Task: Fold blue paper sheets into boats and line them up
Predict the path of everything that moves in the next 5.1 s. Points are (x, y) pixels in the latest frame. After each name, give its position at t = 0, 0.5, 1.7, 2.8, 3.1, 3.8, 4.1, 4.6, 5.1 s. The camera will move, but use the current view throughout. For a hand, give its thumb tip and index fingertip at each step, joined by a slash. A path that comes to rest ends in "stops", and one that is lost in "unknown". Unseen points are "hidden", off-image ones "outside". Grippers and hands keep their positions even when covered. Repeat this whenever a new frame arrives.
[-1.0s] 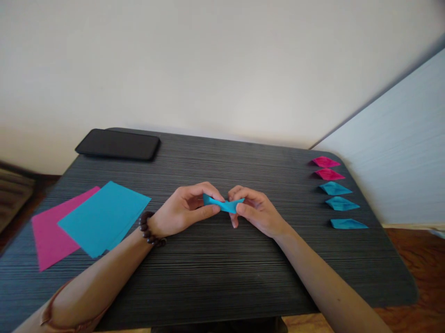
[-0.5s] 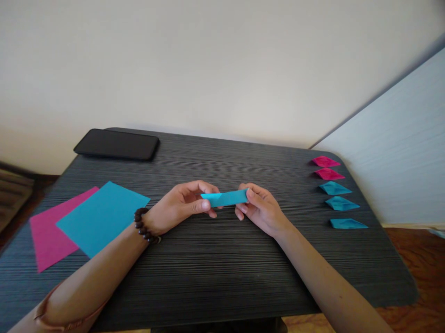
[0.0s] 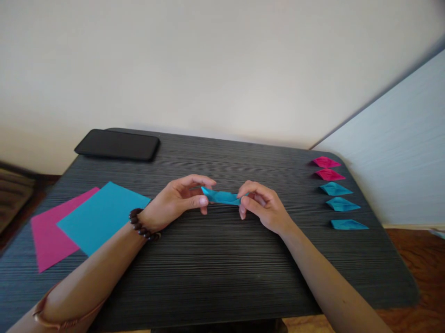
blue paper boat: (222, 197) (226, 190) hidden (301, 159) stops
blue paper sheet: (104, 217) (104, 217) (104, 217) (104, 217) (104, 217) (104, 217) (111, 206) (117, 205) (213, 177)
left hand: (209, 200)/(214, 187) (207, 192)/(210, 191) (223, 193)/(224, 192) (219, 203)/(219, 183) (220, 201)/(220, 182) (141, 212)/(138, 195) (129, 215)/(132, 195) (127, 208)/(128, 199) (215, 189)/(220, 182)
right hand: (242, 202)/(238, 199) (242, 193)/(239, 183) unknown

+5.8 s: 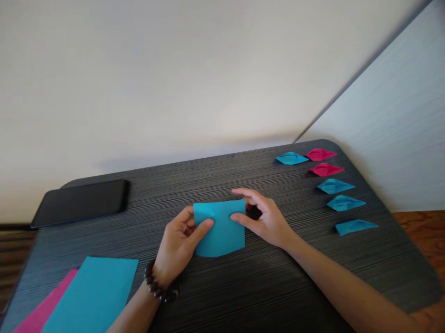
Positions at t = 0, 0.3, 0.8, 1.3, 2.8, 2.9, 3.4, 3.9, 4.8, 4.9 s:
blue paper sheet: (220, 227) (219, 238) (216, 270) (209, 293) (210, 291) (210, 291) (210, 290) (211, 289) (222, 314) (221, 313)
left hand: (214, 224)/(213, 216) (217, 230)/(217, 225) (197, 218)/(213, 222) (208, 231)/(210, 219) (210, 231)/(212, 223) (211, 231)/(212, 223) (210, 230)/(212, 223) (211, 229)/(212, 225) (218, 240)/(220, 235) (216, 238)/(217, 233)
right hand: (234, 218)/(232, 194) (236, 227)/(238, 224) (240, 229)/(224, 224) (242, 228)/(223, 214) (228, 235)/(225, 222) (228, 235)/(226, 222) (228, 236)/(226, 223) (228, 237)/(225, 224) (225, 240)/(224, 240) (227, 238)/(227, 239)

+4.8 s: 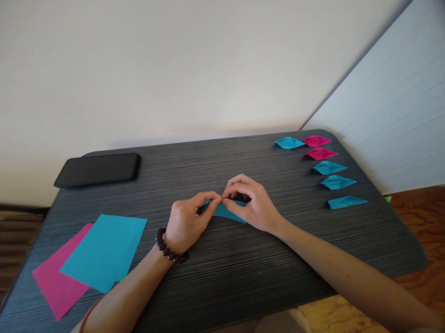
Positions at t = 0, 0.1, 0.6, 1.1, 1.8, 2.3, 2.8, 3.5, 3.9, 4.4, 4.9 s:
blue paper sheet: (224, 211) (224, 211) (217, 201) (221, 203) (224, 207) (232, 201) (223, 214) (213, 207) (221, 208) (237, 204) (219, 209)
left hand: (219, 202)/(221, 201) (217, 200)/(218, 199) (206, 188)/(205, 188) (212, 193)/(210, 193) (211, 202)/(216, 201) (201, 199)/(211, 200) (219, 205)/(222, 205) (209, 197)/(210, 199) (210, 201)/(213, 202) (202, 200)/(208, 201) (212, 201)/(215, 205)
right hand: (226, 201)/(224, 201) (227, 200)/(227, 201) (237, 192)/(236, 195) (230, 194)/(228, 196) (231, 200)/(229, 203) (237, 196)/(236, 198) (229, 205)/(228, 207) (240, 190)/(235, 199) (232, 201)/(231, 208) (246, 192)/(247, 201) (232, 200)/(232, 207)

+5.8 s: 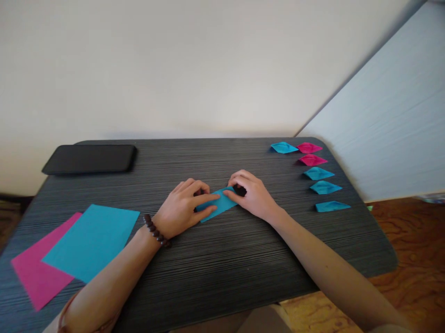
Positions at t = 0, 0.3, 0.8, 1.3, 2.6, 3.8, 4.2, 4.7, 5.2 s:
right hand: (228, 192)/(229, 190) (233, 197)/(226, 189) (237, 208)/(222, 200) (237, 211)/(221, 205) (236, 211)/(223, 204) (241, 210)/(230, 205) (235, 205)/(226, 201) (246, 212)/(235, 207) (230, 202)/(227, 196)

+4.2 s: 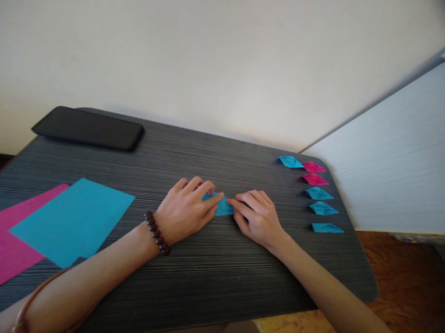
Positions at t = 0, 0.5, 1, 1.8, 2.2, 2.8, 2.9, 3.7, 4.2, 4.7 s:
blue paper sheet: (222, 206) (222, 206) (215, 209) (214, 212) (209, 219) (209, 219) (209, 219) (207, 215) (218, 214) (222, 200)
left hand: (215, 205)/(224, 198) (215, 205)/(224, 197) (220, 209)/(216, 197) (217, 203)/(218, 205) (213, 202)/(217, 207) (217, 206)/(218, 209) (217, 205)/(218, 209) (212, 200)/(213, 207) (210, 201)/(227, 200) (210, 199)/(219, 196)
right hand: (236, 209)/(228, 203) (246, 218)/(236, 211) (233, 205)/(230, 198) (224, 205)/(226, 207) (226, 206)/(228, 208) (226, 209)/(227, 210) (225, 210)/(225, 211) (241, 206)/(236, 213) (238, 204)/(239, 207) (233, 206)/(228, 191)

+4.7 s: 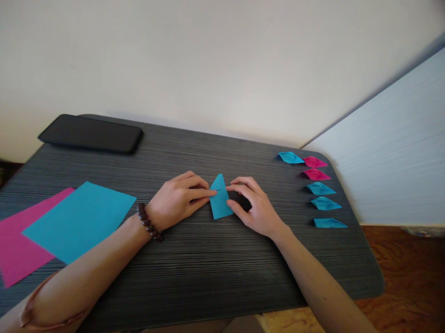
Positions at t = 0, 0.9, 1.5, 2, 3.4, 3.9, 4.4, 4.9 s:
blue paper sheet: (220, 198) (221, 186) stops
left hand: (209, 197)/(218, 194) (212, 205)/(223, 195) (216, 209)/(223, 193) (216, 213)/(228, 198) stops
right hand: (231, 203)/(226, 189) (228, 207)/(222, 200) (232, 198)/(230, 197) (232, 190)/(236, 194) (233, 190)/(237, 194) (233, 191)/(238, 193) (239, 195)/(237, 187) (238, 194)/(238, 186)

